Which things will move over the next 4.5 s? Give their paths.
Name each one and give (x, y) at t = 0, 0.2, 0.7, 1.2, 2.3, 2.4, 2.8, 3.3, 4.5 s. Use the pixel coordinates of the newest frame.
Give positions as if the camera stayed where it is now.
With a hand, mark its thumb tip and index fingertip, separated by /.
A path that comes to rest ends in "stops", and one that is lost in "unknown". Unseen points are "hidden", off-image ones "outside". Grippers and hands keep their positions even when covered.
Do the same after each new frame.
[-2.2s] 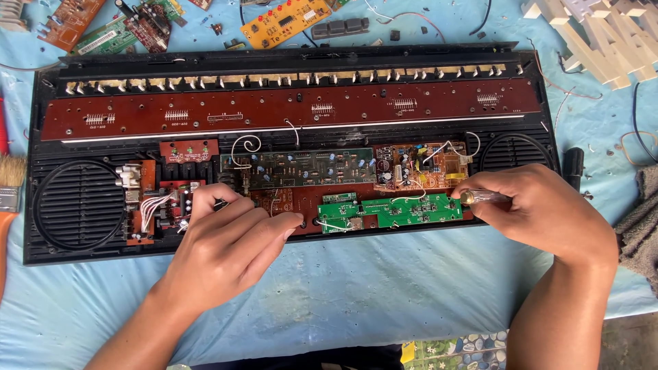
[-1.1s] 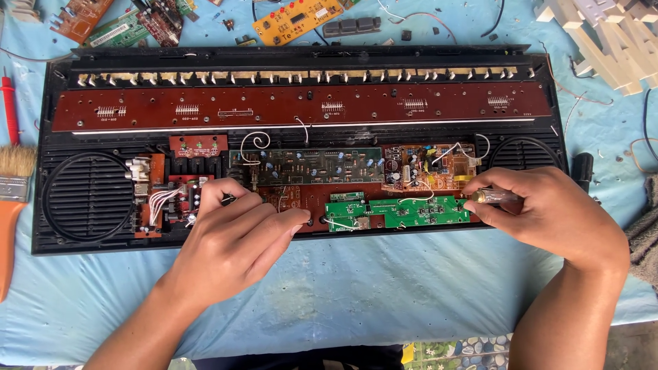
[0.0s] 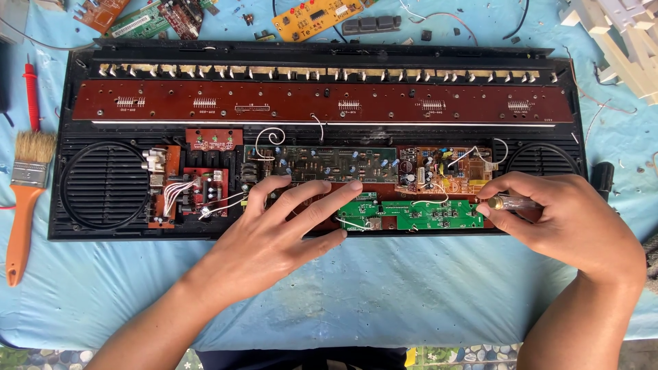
clear-handled screwdriver with brass cap: (510, 203) (509, 203) (511, 203) (528, 197) (517, 206) (510, 209) (498, 211) (500, 213) (551, 205)
left hand: (326, 233)/(335, 232) (327, 233)/(336, 228) (331, 235)/(336, 228) (325, 229)/(336, 230) (313, 219)/(332, 215) (313, 219)/(332, 215) (315, 222)/(334, 219) (315, 224)/(334, 222) (320, 226)/(332, 225)
right hand: (486, 211)/(484, 203) (485, 211)/(486, 202) (487, 211)/(486, 202) (501, 192)/(505, 178) (486, 230)/(486, 190) (483, 232)/(485, 196) (478, 231)/(481, 204) (479, 231)/(480, 208) (503, 198)/(524, 189)

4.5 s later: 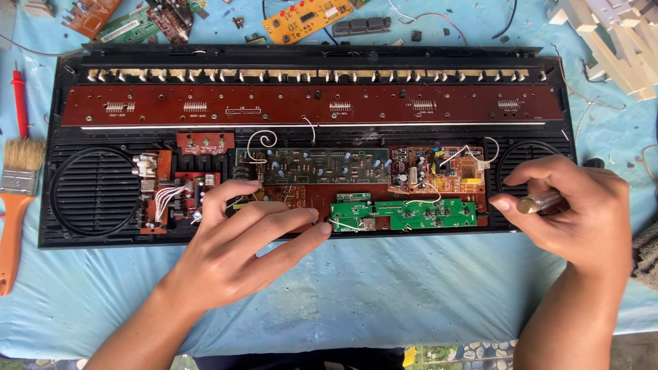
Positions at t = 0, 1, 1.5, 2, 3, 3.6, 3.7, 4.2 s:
clear-handled screwdriver with brass cap: (543, 201) (504, 201) hidden hidden (548, 170) (548, 174) (549, 174) (540, 175)
left hand: (313, 229)/(325, 227) (273, 229)/(253, 231) (175, 216)/(207, 192) (205, 196)/(211, 164) (280, 221)/(298, 158) (267, 215)/(276, 147) (254, 201)/(258, 139) (262, 197)/(258, 138)
right hand: (496, 196)/(516, 187) (477, 216)/(481, 181) unknown

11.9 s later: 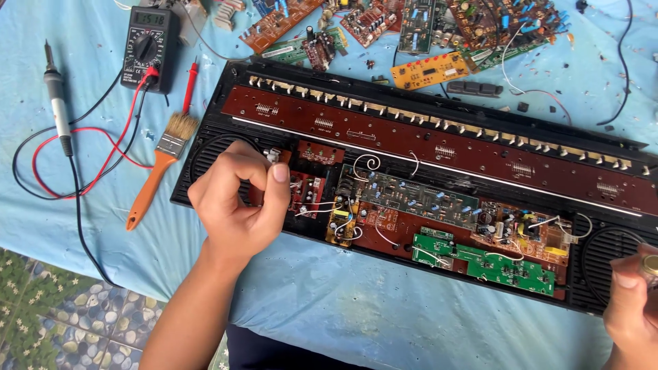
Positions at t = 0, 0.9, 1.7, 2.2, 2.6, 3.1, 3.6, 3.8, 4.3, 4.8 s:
clear-handled screwdriver with brass cap: (651, 266) outside outside outside outside outside outside outside outside outside
left hand: (278, 163)/(262, 193) (291, 176)/(269, 188) (284, 160)/(269, 184) (280, 161)/(265, 182) stops
right hand: (631, 265)/(621, 262) outside outside outside outside outside outside outside outside outside

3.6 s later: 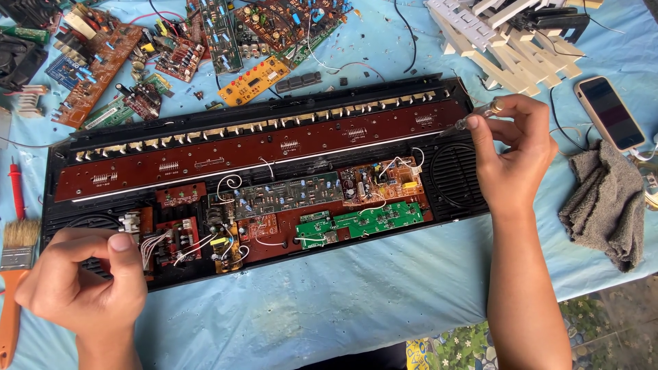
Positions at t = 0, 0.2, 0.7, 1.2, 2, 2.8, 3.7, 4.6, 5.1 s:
clear-handled screwdriver with brass cap: (474, 117) (472, 118) (479, 116) (463, 122) (495, 114) (521, 109) (558, 110) (475, 119) (515, 124)
left hand: (116, 227)/(111, 253) (117, 227)/(111, 252) (115, 228)/(108, 253) (114, 230)/(105, 255) (114, 229)/(106, 254) (114, 228)/(106, 255) (116, 228)/(109, 254) (127, 222)/(130, 254) (128, 228)/(131, 257)
right hand: (475, 116)/(502, 109) (473, 116)/(501, 111) (481, 113)/(507, 107) (464, 119)/(490, 111) (497, 105)/(520, 103) (523, 102)/(543, 99) (570, 102)/(580, 105) (476, 128)/(488, 126) (512, 126)/(519, 116)

